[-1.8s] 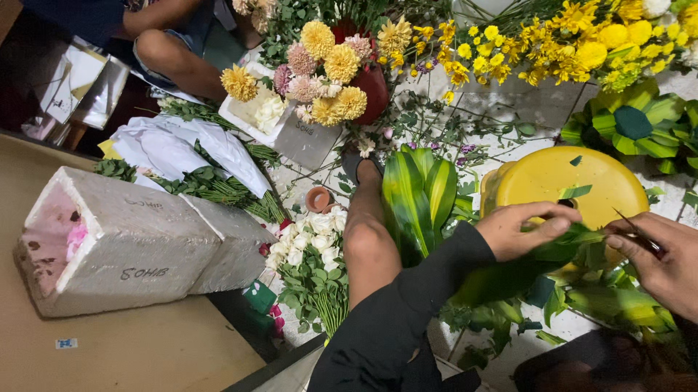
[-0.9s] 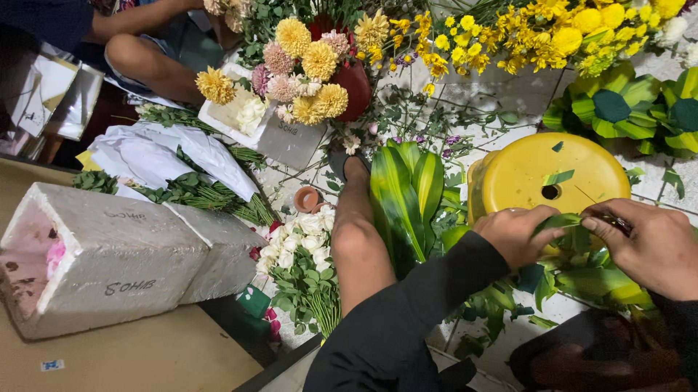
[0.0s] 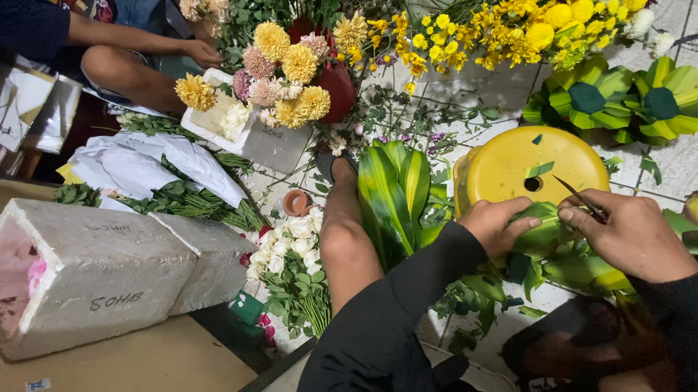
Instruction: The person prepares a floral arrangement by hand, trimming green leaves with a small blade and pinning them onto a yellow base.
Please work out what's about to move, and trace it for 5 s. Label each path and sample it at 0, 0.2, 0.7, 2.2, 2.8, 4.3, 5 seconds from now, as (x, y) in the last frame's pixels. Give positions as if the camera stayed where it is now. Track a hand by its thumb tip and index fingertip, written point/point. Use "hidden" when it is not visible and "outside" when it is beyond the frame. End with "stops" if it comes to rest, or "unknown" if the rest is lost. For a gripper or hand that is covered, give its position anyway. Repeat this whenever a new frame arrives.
red-handled knife: (587, 205) (589, 205) (584, 199) hidden (555, 214) (552, 209) (519, 201)
large striped green leaf: (541, 229) (543, 230) (529, 224) (529, 221) (517, 227) (513, 209) (513, 228)
left hand: (534, 222)/(529, 211) (537, 220)/(530, 217) (526, 222)/(521, 208) (521, 214)/(520, 211) (518, 220)/(516, 211) (501, 201)/(502, 203) (508, 216)/(511, 209)
right hand: (562, 213)/(566, 208) (565, 214)/(564, 216) (558, 208)/(565, 213) (543, 220)/(550, 192) (546, 217)/(543, 216) (535, 210)/(536, 198) (532, 216)/(530, 212)

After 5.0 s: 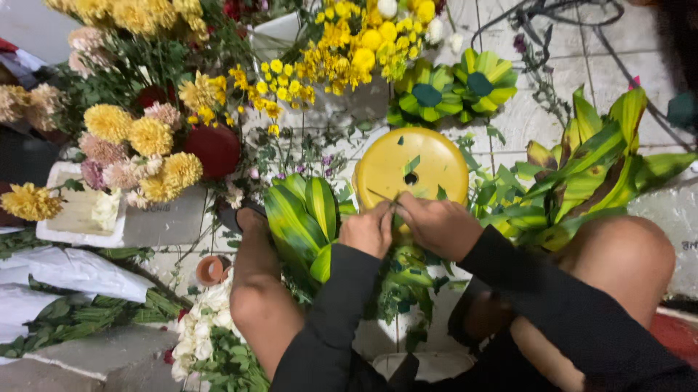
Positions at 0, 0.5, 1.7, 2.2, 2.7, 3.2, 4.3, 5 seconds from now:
red-handled knife: (390, 201) (415, 200) (413, 206) (413, 179) (453, 171) (437, 192) (437, 219) hidden
large striped green leaf: (397, 225) (401, 212) (393, 233) (405, 215) (349, 206) (354, 187) (390, 257) (391, 246)
left hand: (392, 215)/(393, 208) (389, 213)/(393, 210) (378, 215)/(385, 204) (401, 211)/(400, 202) (377, 205)/(384, 198) (382, 200)/(389, 192) (405, 228)/(402, 226) (390, 215)/(392, 216)
right hand: (404, 211)/(403, 208) (419, 217)/(417, 217) (417, 221)/(418, 230) (415, 197)/(415, 202) (442, 178)/(450, 187) (413, 200)/(418, 227) (434, 229)/(439, 234) (410, 221)/(415, 222)

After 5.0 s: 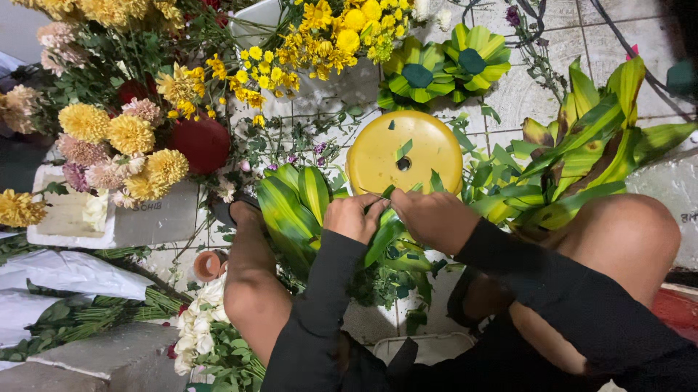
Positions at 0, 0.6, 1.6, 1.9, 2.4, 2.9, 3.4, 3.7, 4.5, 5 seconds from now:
red-handled knife: hidden hidden hidden hidden hidden (412, 186) (452, 184) (422, 195) (409, 208) (412, 198)
large striped green leaf: (384, 234) (384, 234) (388, 229) (391, 225) (388, 220) (396, 229) (377, 233) (379, 240) (314, 163) (454, 167)
left hand: (382, 202)/(384, 202) (381, 202)/(382, 203) (384, 210)/(379, 201) (387, 209)/(379, 196) (382, 206)/(378, 199) (398, 214)/(396, 205) (376, 212)/(371, 203) (388, 215)/(384, 205) (355, 195)/(366, 192) (392, 223)/(394, 229)
right hand: (403, 207)/(408, 208) (401, 207)/(402, 207) (416, 221)/(412, 213) (416, 216)/(409, 206) (425, 216)/(416, 212) (408, 198)/(407, 199) (441, 190)/(463, 199) (401, 198)/(400, 203) (382, 202)/(383, 221) (411, 222)/(377, 188)

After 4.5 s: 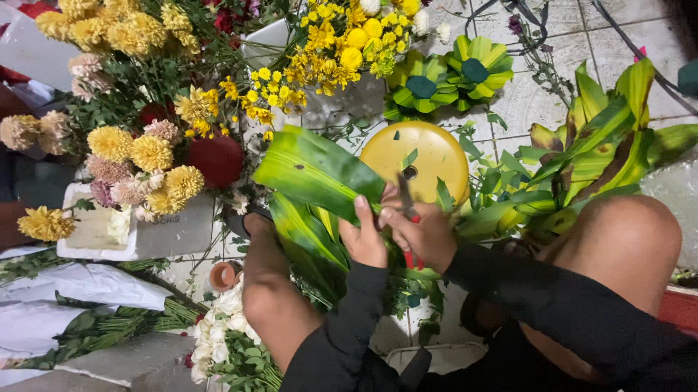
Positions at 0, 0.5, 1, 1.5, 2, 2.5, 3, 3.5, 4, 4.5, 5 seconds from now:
red-handled knife: (411, 216) (414, 206) (417, 195) (411, 202) (410, 203) (408, 204) (407, 205) hidden hidden hidden hidden
large striped green leaf: (318, 174) (448, 174) (404, 216) (398, 224) (392, 224) (396, 205) (397, 205) (403, 193) (421, 170) (448, 150) (448, 150)
small rounded leaf piece: hidden hidden hidden hidden hidden hidden hidden hidden hidden (349, 178) (374, 195)
left hand: (359, 204)/(370, 201) (395, 231)/(396, 236) (393, 213)/(391, 207) (390, 216)/(389, 211) (386, 213)/(390, 211) (385, 212)/(389, 206) (378, 209)/(381, 201) (382, 218)/(374, 210) (388, 206)/(388, 204) (327, 176)/(335, 170) (361, 190)/(357, 181)
right hand: (385, 210)/(387, 229) (412, 229)/(378, 196) (404, 208)/(405, 214) (406, 207)/(404, 206) (399, 212)/(392, 200) (417, 201)/(399, 195) (403, 213)/(399, 223) (406, 217)/(397, 210) (410, 208)/(406, 207) (405, 254)/(401, 257) (406, 204)/(407, 170)

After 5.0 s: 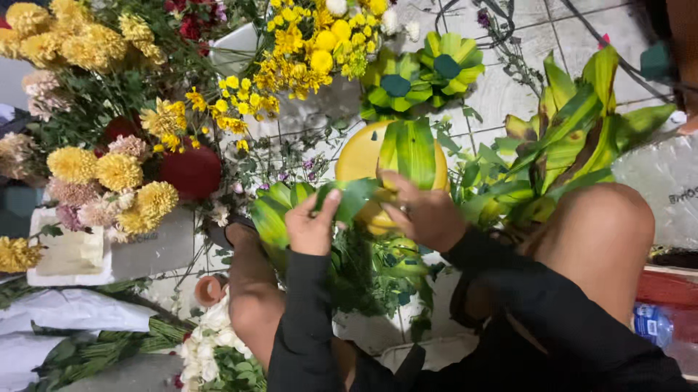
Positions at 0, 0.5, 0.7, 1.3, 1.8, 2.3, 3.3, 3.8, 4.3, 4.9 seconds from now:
red-handled knife: hidden (403, 195) (405, 194) (395, 199) (386, 203) (396, 202) (421, 199) hidden hidden (479, 147)
small rounded leaf piece: (351, 199) (381, 209) (385, 208) (386, 209) (383, 205) (366, 210) (377, 222) (387, 234) (389, 236) (335, 196)
left hand: (337, 195)/(334, 186) (386, 218)/(379, 208) (383, 215)/(376, 209) (375, 222)/(372, 230) (373, 219)/(374, 210) (348, 213)/(352, 204) (379, 216)/(380, 215) (395, 230)/(394, 226) (397, 234)/(396, 231) (335, 189)/(336, 191)
right hand: (383, 205)/(381, 172) (395, 209)/(398, 214) (395, 213)/(404, 219) (389, 221)/(390, 215) (400, 216)/(398, 220) (395, 233)/(391, 243) (403, 202)/(387, 198) (396, 223)/(385, 209) (391, 230)/(381, 211) (457, 144)/(452, 144)

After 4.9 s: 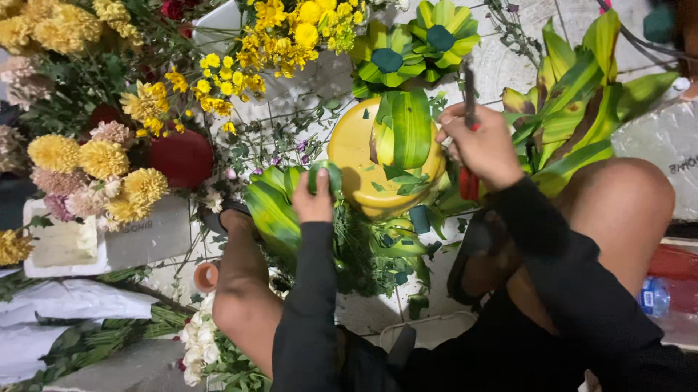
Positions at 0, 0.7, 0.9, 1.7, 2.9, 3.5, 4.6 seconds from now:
red-handled knife: (470, 120) (559, 108) (565, 107) (530, 118) (428, 166) (417, 178) (416, 169)
large striped green leaf: (402, 128) (418, 104) (414, 94) outside (365, 176) (365, 181) (369, 173)
small rounded leaf piece: (325, 177) (348, 166) stops
left hand: (325, 169)/(326, 172) (409, 112)/(365, 118) (401, 132)/(370, 124) (397, 116)/(354, 75) (318, 177)/(330, 168) (348, 185)/(357, 170) (375, 194)/(379, 195)
right hand: (447, 118)/(442, 118) (527, 93)/(514, 95) (532, 92)/(522, 93) (491, 120)/(489, 81) (404, 181)/(420, 191) (392, 174)/(383, 159) (385, 174)/(392, 171)

